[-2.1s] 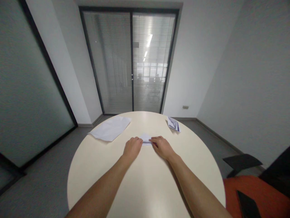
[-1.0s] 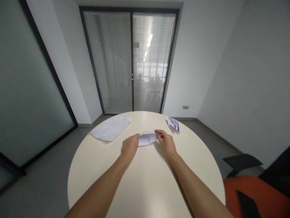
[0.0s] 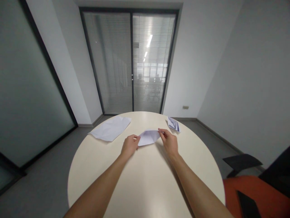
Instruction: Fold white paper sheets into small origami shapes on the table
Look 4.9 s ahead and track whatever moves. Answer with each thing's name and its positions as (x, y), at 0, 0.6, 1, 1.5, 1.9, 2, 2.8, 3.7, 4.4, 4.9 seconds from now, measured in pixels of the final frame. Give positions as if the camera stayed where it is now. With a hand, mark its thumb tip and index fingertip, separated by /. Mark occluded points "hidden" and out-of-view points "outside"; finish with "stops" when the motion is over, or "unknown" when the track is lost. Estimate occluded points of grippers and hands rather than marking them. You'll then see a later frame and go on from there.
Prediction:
folded white paper boat: (149, 137) (147, 137) (146, 136) (145, 137) (146, 142) (147, 143) (150, 149) (151, 147) (151, 147) (152, 149)
left hand: (140, 137)/(140, 140) (146, 138)/(144, 140) (147, 137)/(146, 138) (139, 136)/(140, 139) (143, 145)/(143, 139) (144, 147)/(144, 140) (153, 157)/(151, 144) (150, 154)/(152, 145) (150, 154)/(152, 145) (152, 160)/(156, 152)
right hand: (160, 132)/(158, 130) (151, 138)/(149, 134) (148, 143)/(146, 136) (150, 143)/(144, 140) (147, 152)/(144, 152) (147, 150)/(147, 153) (154, 144)/(150, 139) (157, 145)/(156, 145) (156, 146)/(154, 145) (156, 144)/(151, 141)

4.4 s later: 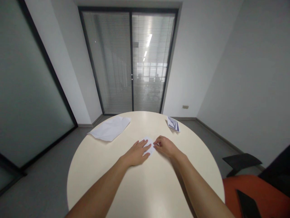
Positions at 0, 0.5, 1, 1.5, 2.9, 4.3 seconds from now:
left hand: (150, 154)/(152, 145) (151, 160)/(155, 152) (152, 161)/(155, 149) (150, 155)/(151, 145) (146, 148)/(144, 144) (143, 143)/(144, 143)
right hand: (155, 146)/(154, 145) (156, 144)/(150, 141) (155, 143)/(151, 140) (154, 143)/(151, 140) (153, 152)/(146, 149) (153, 142)/(152, 144)

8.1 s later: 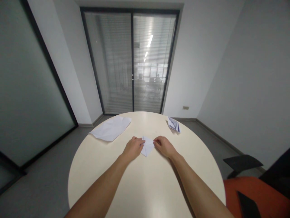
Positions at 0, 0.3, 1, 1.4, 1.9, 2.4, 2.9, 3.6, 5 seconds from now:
folded white paper boat: (148, 146) (148, 146) (149, 145) (149, 141) (148, 139) (149, 144) (148, 147) (149, 147) (148, 144)
left hand: (143, 144)/(146, 142) (144, 144)/(146, 142) (142, 140)/(146, 141) (144, 144)/(146, 139) (142, 138)/(142, 139) (140, 143)/(142, 144) (139, 144)/(144, 143) (139, 146)/(145, 146) (145, 147)/(147, 144)
right hand: (155, 142)/(154, 143) (157, 142)/(151, 140) (157, 141)/(153, 139) (158, 139)/(155, 138) (156, 137)/(154, 137) (157, 142)/(156, 144) (157, 143)/(153, 143) stops

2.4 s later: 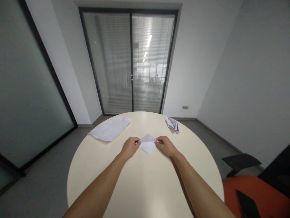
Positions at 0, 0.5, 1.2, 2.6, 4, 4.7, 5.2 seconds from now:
left hand: (140, 143)/(141, 144) (138, 144)/(143, 143) (138, 145)/(144, 146) (144, 147)/(146, 144) (144, 147)/(147, 143) (145, 147)/(146, 143) (146, 145)/(146, 143)
right hand: (156, 142)/(155, 144) (156, 143)/(152, 143) (158, 145)/(151, 144) (153, 144)/(152, 143) (152, 146)/(150, 143) stops

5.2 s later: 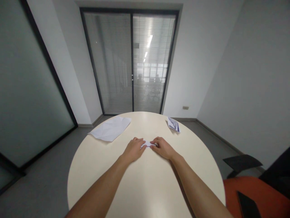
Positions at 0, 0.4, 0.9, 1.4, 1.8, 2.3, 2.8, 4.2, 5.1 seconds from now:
left hand: (146, 145)/(147, 144) (144, 142)/(145, 141) (141, 139)/(144, 136) (141, 140)/(143, 138) (142, 141)/(145, 141) (144, 146)/(147, 142) (145, 149)/(148, 143) (146, 149)/(146, 139) (147, 145)/(147, 145)
right hand: (151, 146)/(150, 144) (152, 142)/(150, 140) (153, 139)/(151, 137) (151, 140)/(149, 139) (148, 147)/(146, 146) (150, 149)/(146, 149) (149, 152)/(145, 142) unknown

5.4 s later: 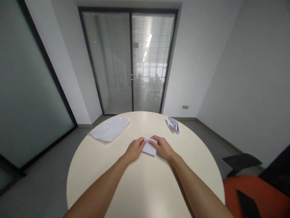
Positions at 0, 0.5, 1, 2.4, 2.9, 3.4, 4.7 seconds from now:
folded white paper boat: (150, 147) (150, 145) (149, 142) (148, 140) (146, 136) (145, 136) (149, 143)
left hand: (146, 142)/(146, 146) (147, 144)/(147, 141) (144, 140)/(145, 139) (139, 136)/(141, 136) (134, 133)/(135, 133) (132, 133)/(134, 132) (144, 146)/(146, 143)
right hand: (149, 141)/(149, 143) (151, 138)/(150, 140) (152, 138)/(150, 139) (156, 135)/(155, 135) (158, 135)/(158, 134) (159, 136)/(157, 132) (156, 141)/(152, 139)

